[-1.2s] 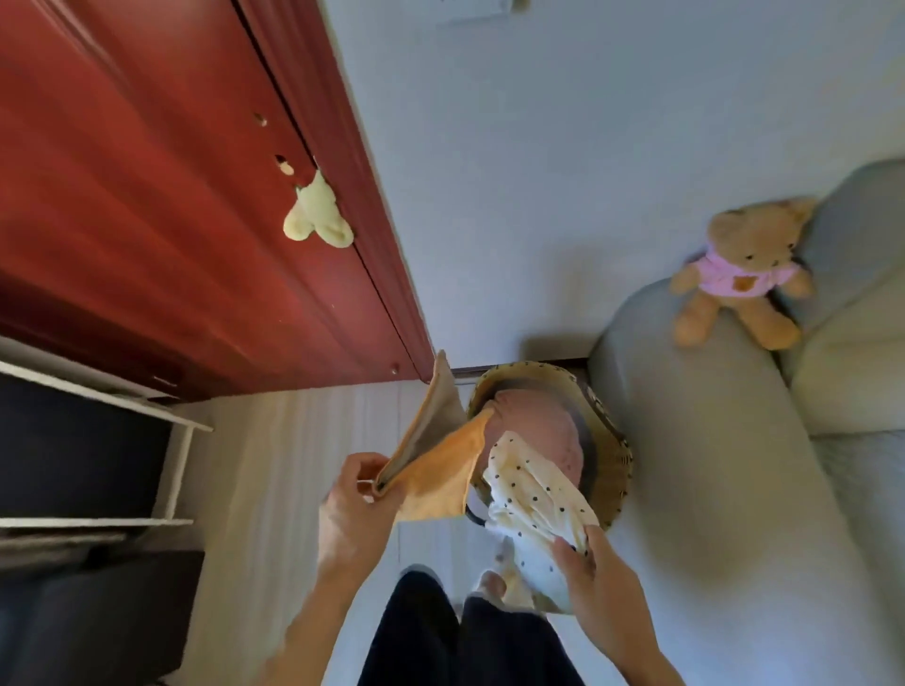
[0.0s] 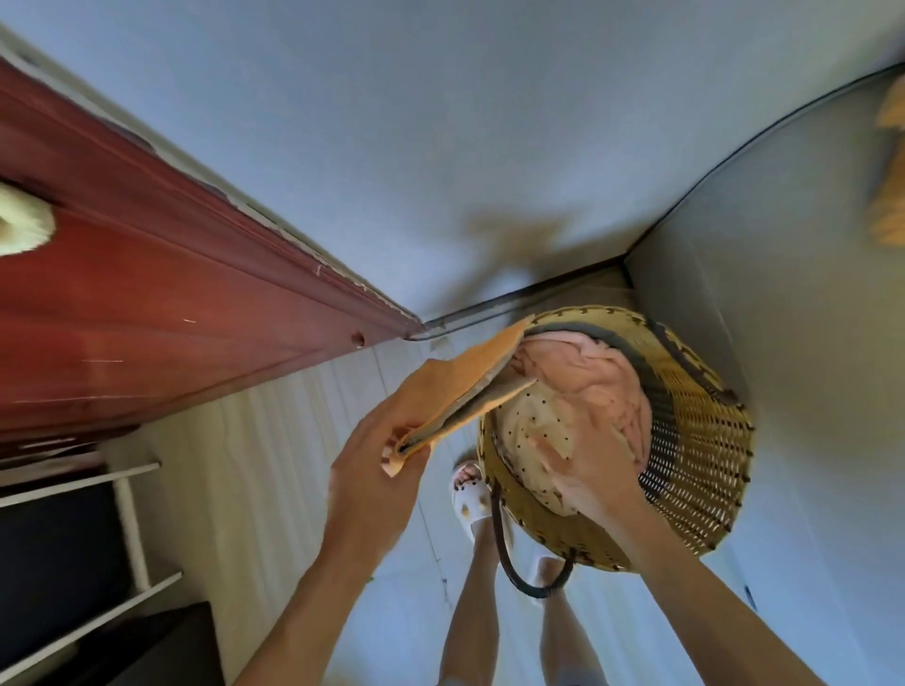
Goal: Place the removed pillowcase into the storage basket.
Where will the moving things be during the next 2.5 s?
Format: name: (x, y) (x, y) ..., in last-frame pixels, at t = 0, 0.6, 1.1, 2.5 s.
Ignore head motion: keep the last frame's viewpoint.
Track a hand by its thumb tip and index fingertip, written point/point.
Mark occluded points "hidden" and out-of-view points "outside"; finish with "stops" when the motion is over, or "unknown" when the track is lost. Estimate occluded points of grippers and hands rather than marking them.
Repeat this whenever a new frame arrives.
cream polka-dot pillowcase: (534, 441) (557, 474) stops
orange folded pillowcase: (464, 390) (607, 551) (748, 536) (565, 411)
left hand: (425, 446)/(429, 417) (583, 475)/(577, 415) (544, 465)/(550, 451) (502, 429)/(475, 386)
right hand: (532, 429)/(553, 389) (697, 522)/(636, 429) (754, 552)/(743, 465) (538, 424)/(540, 388)

